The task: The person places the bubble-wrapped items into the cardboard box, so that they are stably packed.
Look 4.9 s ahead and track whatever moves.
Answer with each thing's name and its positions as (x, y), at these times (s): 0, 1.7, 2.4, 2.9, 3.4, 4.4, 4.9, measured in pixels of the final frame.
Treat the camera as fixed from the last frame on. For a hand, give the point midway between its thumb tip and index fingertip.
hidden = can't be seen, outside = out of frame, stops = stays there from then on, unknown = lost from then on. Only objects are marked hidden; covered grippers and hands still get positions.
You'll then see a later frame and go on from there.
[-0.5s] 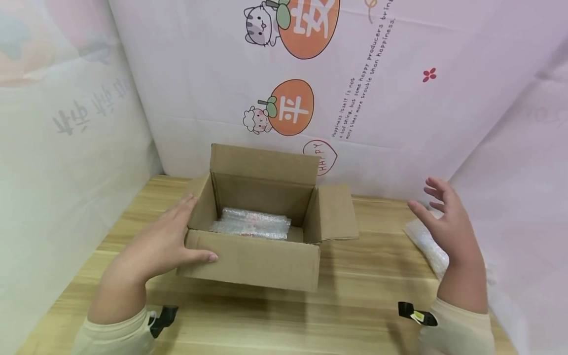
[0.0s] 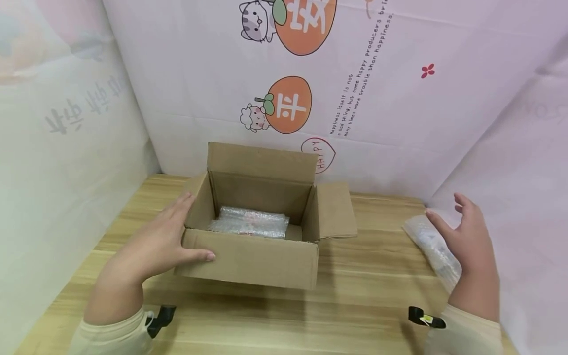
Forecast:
slim pink bubble-wrapped item: hidden (454, 232) (453, 225) (440, 202) (417, 184) (364, 168) (340, 153)
right hand: (450, 203) (469, 236) (471, 226) (458, 207) (433, 190) (380, 174) (357, 158)

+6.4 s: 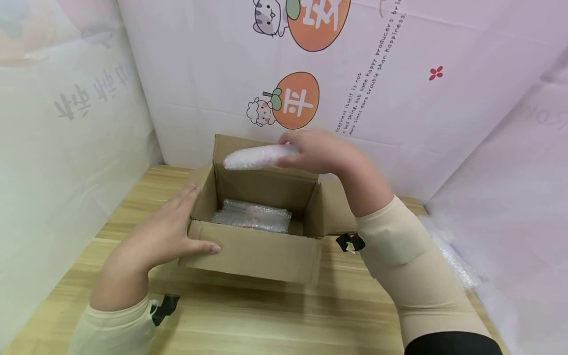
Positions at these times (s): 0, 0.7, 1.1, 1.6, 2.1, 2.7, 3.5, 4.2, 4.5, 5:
slim pink bubble-wrapped item: (268, 156) (256, 176) (250, 190) (267, 210) stops
right hand: (283, 156) (268, 175) (261, 186) (263, 178) (292, 159) (351, 149) (394, 174) (419, 187) (438, 196) (454, 220)

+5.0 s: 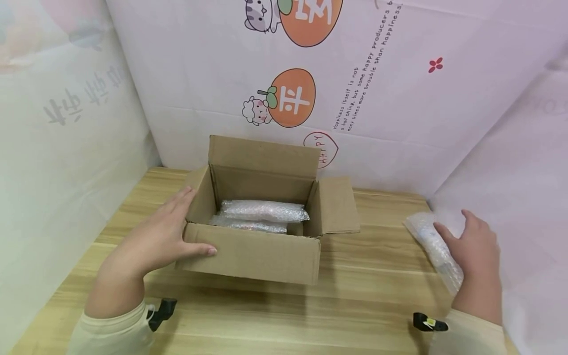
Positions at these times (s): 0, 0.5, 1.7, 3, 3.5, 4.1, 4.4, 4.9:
wide white bubble-wrapped item: (438, 252) (438, 252) (432, 241) (404, 195) (377, 176) (323, 157) (303, 158) (269, 176)
right hand: (457, 216) (444, 238) (442, 229) (413, 186) (382, 166) (330, 149) (307, 151) (268, 169)

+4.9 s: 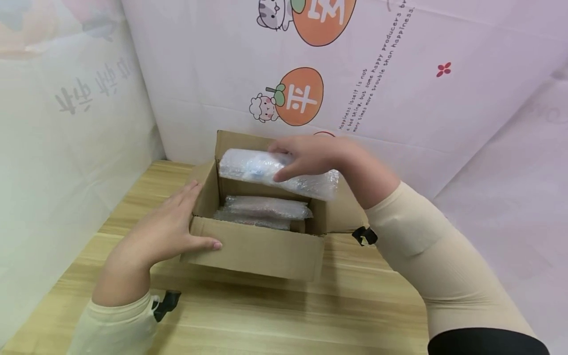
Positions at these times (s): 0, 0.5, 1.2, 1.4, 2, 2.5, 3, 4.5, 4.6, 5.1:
wide white bubble-wrapped item: (279, 173) (262, 183) (259, 214) stops
right hand: (276, 166) (259, 177) (252, 200) (252, 194) (273, 179) (320, 164) (360, 163) (469, 213) (474, 220) (472, 243)

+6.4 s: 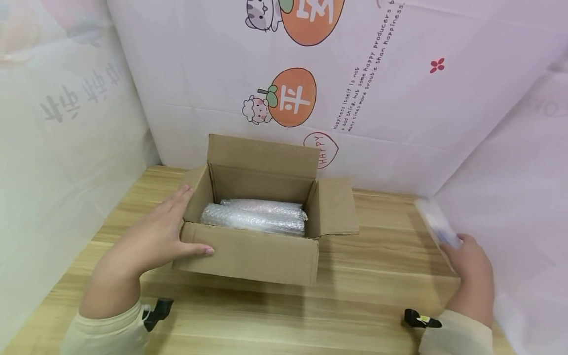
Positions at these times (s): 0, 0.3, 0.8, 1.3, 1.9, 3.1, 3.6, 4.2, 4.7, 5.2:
blue and white bubble-wrapped item: (443, 234) (434, 218) (423, 201) (401, 188) (365, 174) (287, 144) (264, 158) (253, 182) (258, 198) (258, 198)
right hand: (457, 237) (451, 225) (439, 211) (422, 202) (386, 189) (316, 145) (287, 154) (267, 175) (261, 169) unknown

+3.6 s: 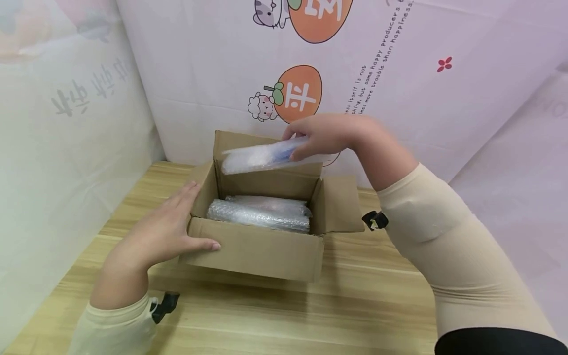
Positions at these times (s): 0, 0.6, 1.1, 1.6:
blue and white bubble-wrapped item: (271, 155) (259, 179) (263, 195) (263, 195)
right hand: (294, 152) (273, 172) (267, 166) unknown

